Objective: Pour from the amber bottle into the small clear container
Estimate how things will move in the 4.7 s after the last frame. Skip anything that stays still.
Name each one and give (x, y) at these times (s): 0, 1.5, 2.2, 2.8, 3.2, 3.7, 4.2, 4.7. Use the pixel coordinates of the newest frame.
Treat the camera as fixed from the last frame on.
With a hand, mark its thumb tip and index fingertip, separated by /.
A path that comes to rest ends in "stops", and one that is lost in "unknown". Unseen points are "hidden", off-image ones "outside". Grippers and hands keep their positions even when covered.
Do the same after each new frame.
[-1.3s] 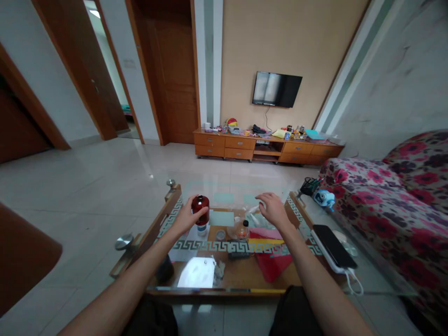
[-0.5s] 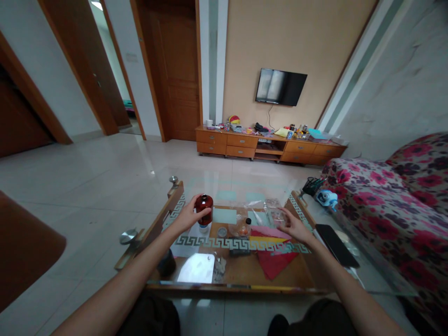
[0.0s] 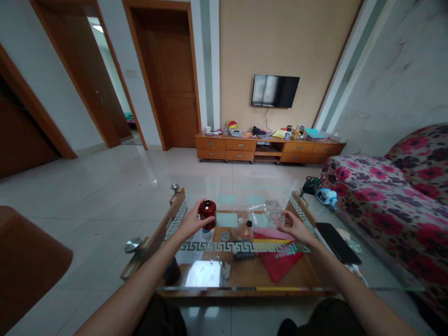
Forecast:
amber bottle with white label: (207, 215) (222, 213) (221, 216) (221, 218) stops
small clear container: (282, 219) (247, 210) (246, 213) (244, 212) stops
left hand: (213, 218)/(207, 201) (226, 225)/(226, 204) (225, 228)/(225, 208) (226, 229)/(225, 209) (226, 230)/(224, 209) (226, 231)/(224, 210) stops
right hand: (279, 228)/(280, 215) (250, 217)/(248, 197) (249, 222)/(244, 200) (250, 219)/(243, 201) stops

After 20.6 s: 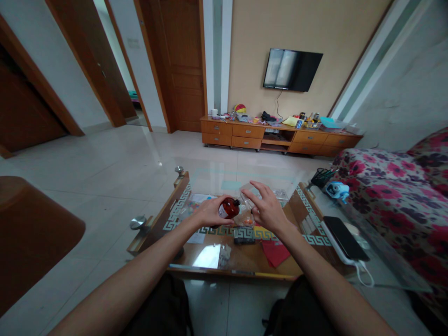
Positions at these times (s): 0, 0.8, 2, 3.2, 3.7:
amber bottle with white label: (229, 208) (229, 209) (231, 210) (226, 210) (220, 211)
small clear container: (249, 199) (248, 198) (247, 197) (261, 196) (278, 203)
left hand: (234, 224)/(234, 198) (234, 225)/(234, 199) (237, 225)/(236, 200) (236, 221)/(231, 196) (228, 221)/(223, 196)
right hand: (259, 206)/(243, 191) (259, 207)/(242, 192) (258, 207)/(238, 194) (257, 203)/(261, 186) (269, 207)/(271, 195)

